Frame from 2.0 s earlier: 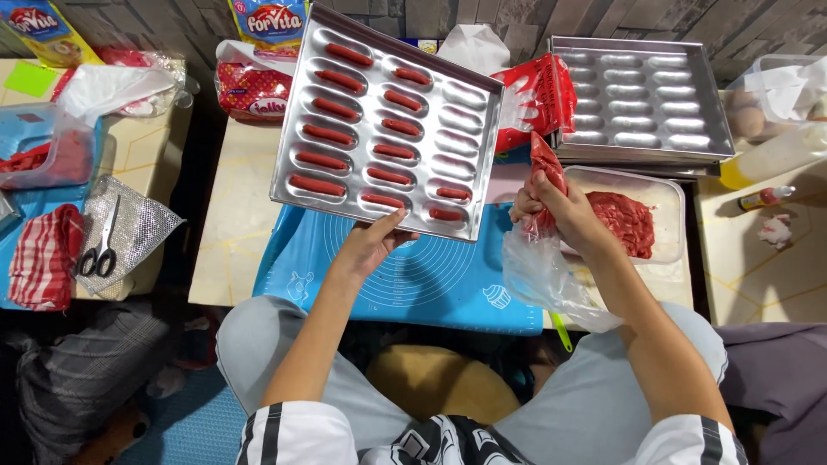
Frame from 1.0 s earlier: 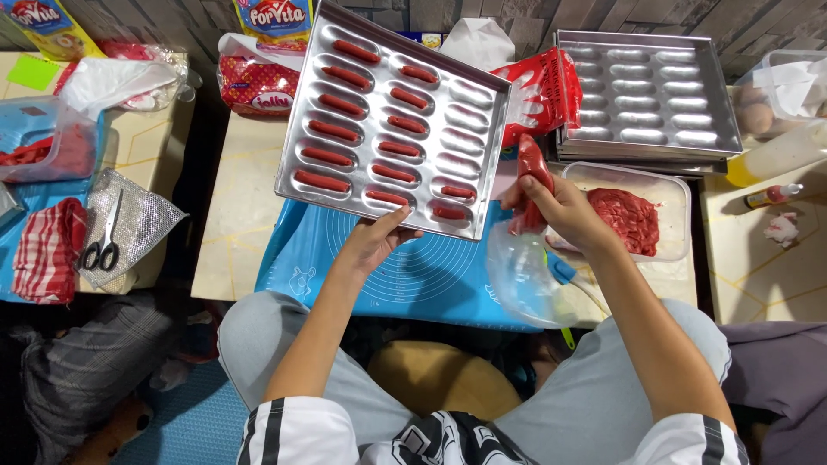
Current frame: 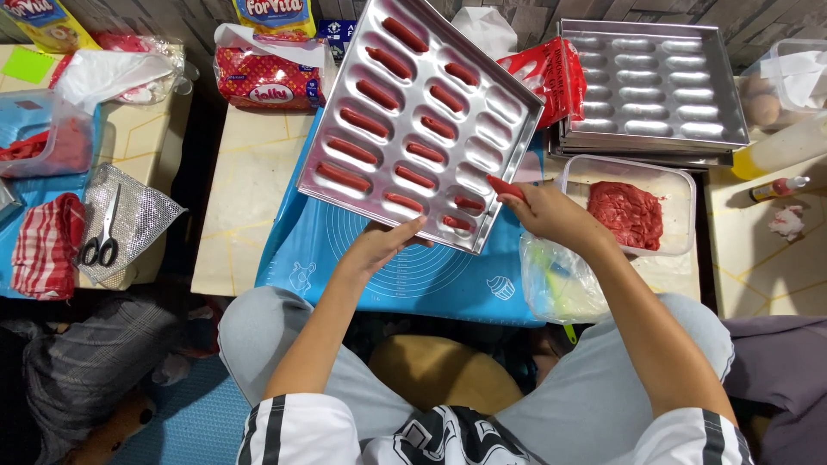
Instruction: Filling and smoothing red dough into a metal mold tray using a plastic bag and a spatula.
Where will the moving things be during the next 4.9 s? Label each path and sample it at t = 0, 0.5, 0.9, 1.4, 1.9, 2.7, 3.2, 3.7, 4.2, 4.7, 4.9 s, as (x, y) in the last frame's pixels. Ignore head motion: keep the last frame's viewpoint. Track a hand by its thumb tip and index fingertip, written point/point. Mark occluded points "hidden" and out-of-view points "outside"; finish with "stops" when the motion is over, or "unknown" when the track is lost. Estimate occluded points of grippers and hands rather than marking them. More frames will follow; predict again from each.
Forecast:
metal mold tray with red dough strips: (420, 125) (434, 135) (439, 138) (438, 137) (437, 137) (432, 134) (432, 134) (437, 134) stops
left hand: (428, 222)/(425, 208) (435, 231)/(431, 215) (436, 235)/(433, 218) (440, 234)/(435, 211) (439, 234)/(436, 210) (433, 231)/(431, 209) (432, 228)/(431, 211) (434, 235)/(433, 214) (429, 230)/(429, 211) stops
right hand: (503, 195)/(511, 203) (498, 201)/(516, 196) (495, 204)/(516, 200) (495, 204)/(513, 199) (495, 203)/(511, 197) (500, 203)/(510, 199) (501, 205)/(508, 201) (499, 205)/(516, 208) (505, 205)/(523, 214) (522, 187)/(536, 182) (519, 187)/(534, 183)

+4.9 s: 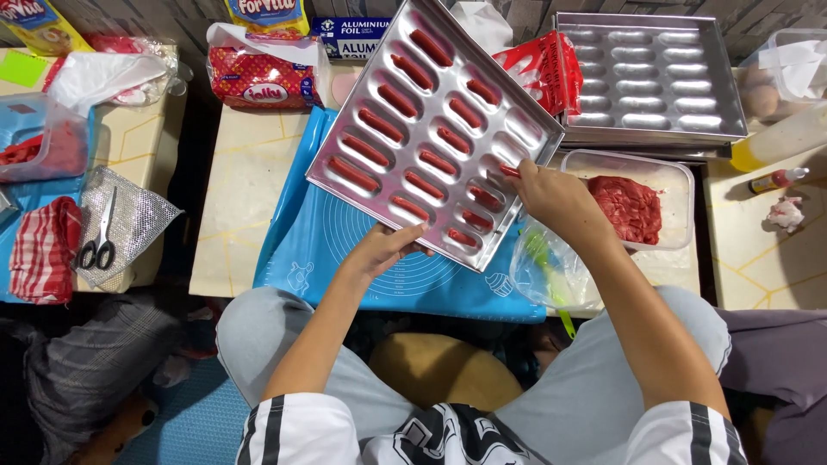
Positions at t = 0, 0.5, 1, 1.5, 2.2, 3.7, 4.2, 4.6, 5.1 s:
right hand: (518, 183)/(532, 179) (504, 182)/(525, 180) (506, 182)/(521, 181) (510, 183)/(520, 182) (509, 183)/(520, 191) (520, 185)/(519, 183) (519, 185)/(528, 183) (516, 182)/(524, 182) (521, 185)/(532, 187)

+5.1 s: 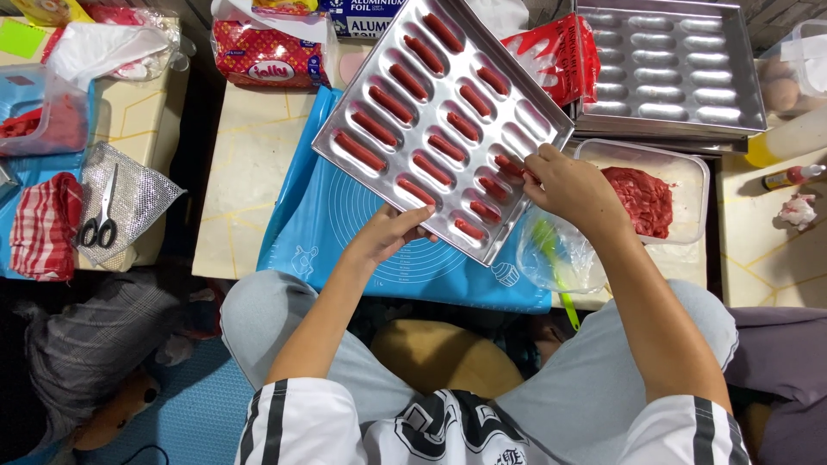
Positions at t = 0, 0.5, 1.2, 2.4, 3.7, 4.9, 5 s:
metal mold tray with red dough strips: (443, 124) (438, 123) (442, 123) (411, 109) (398, 94) stops
plastic piping bag of red dough: (553, 217) (553, 216) (552, 216) (561, 209) (627, 187) (568, 201) (564, 199)
left hand: (435, 211)/(433, 199) (431, 208)/(429, 196) (433, 210)/(433, 196) (415, 194)/(411, 179) (402, 185)/(397, 172) (397, 186)/(390, 167) (398, 186)/(389, 167)
right hand: (530, 175)/(541, 177) (531, 172)/(538, 165) (530, 177)/(536, 169) (551, 190)/(566, 179) (669, 148)/(617, 142) (590, 171)/(593, 171) (587, 172)/(589, 170)

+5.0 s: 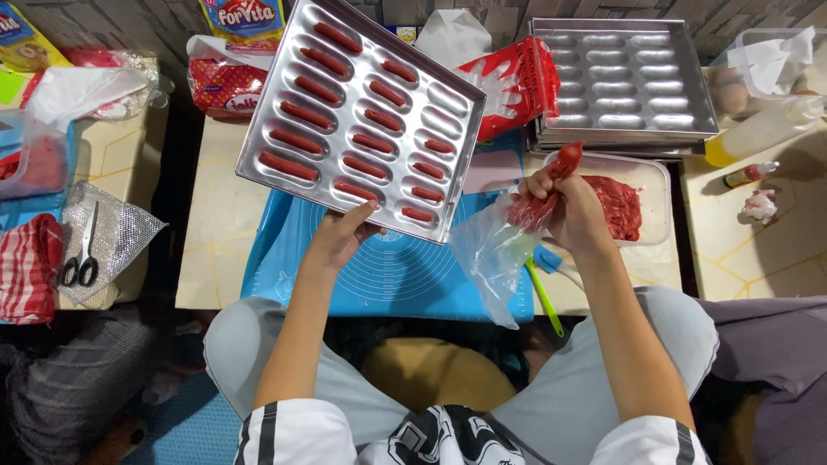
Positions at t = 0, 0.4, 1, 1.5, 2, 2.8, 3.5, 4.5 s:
metal mold tray with red dough strips: (363, 116) (363, 121) (369, 118) (373, 122) (390, 130) (432, 163) (436, 163) (432, 157)
plastic piping bag of red dough: (532, 209) (525, 215) (524, 224) (522, 226) (534, 229) (550, 240) stops
left hand: (374, 206)/(365, 188) (374, 208)/(365, 191) (379, 204)/(374, 189) (381, 207)/(373, 189) (387, 212)/(382, 193) (402, 236)/(403, 215) stops
right hand: (551, 182)/(553, 180) (548, 183)/(549, 190) (540, 193)/(538, 190) (537, 202)/(528, 189) (543, 193)/(535, 193) (539, 211)/(547, 200) (531, 213)/(535, 202) (519, 201)/(530, 203)

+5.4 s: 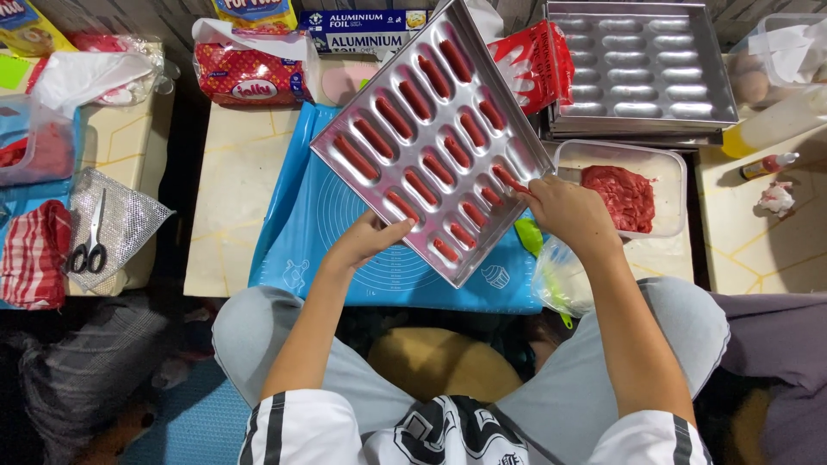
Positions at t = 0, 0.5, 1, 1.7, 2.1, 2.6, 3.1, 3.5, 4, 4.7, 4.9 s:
metal mold tray with red dough strips: (437, 143) (433, 144) (433, 144) (433, 144) (436, 142) (436, 139) (436, 140) (433, 142) (430, 140) (423, 135) (421, 135)
plastic piping bag of red dough: (553, 234) (556, 234) (559, 233) (559, 233) (558, 233) (564, 231) (578, 228) (582, 225) (555, 209) (549, 200) (532, 198)
left hand: (404, 230)/(404, 204) (406, 224)/(405, 202) (407, 221)/(405, 199) (407, 226)/(405, 201) (408, 219)/(404, 199) (402, 210)/(398, 192) (401, 208)/(397, 191) (399, 205)/(395, 189) (397, 203)/(392, 187) (389, 199)/(384, 182) (387, 197)/(383, 179)
right hand: (526, 192)/(539, 198) (526, 188)/(531, 179) (527, 189)/(533, 185) (529, 192)/(531, 188) (530, 193)/(534, 189) (536, 193)/(541, 190) (555, 192)/(572, 187) (564, 186)/(586, 197) (560, 163)/(562, 169) (568, 162)/(549, 150) (545, 182)/(536, 160)

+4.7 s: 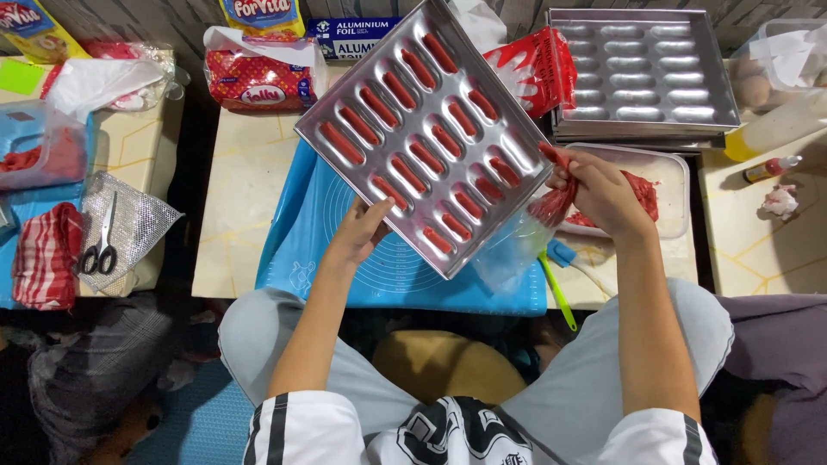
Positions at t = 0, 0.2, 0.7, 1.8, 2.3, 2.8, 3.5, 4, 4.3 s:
metal mold tray with red dough strips: (425, 139) (423, 139) (416, 141) (394, 194) (392, 199) (401, 201) (397, 209) stops
plastic piping bag of red dough: (550, 204) (534, 201) (538, 214) (509, 239) (506, 239) (508, 244) (504, 238) stops
left hand: (391, 202)/(386, 186) (389, 200)/(385, 183) (389, 201)/(382, 183) (358, 210)/(347, 202) (335, 230)/(314, 213) (317, 190)/(313, 174) (319, 184)/(312, 191) stops
right hand: (569, 166)/(550, 154) (546, 186)/(537, 164) (552, 160)/(536, 172) (486, 205)/(507, 206) (476, 210)/(488, 204) (473, 207)/(491, 205) (487, 202)/(488, 196) stops

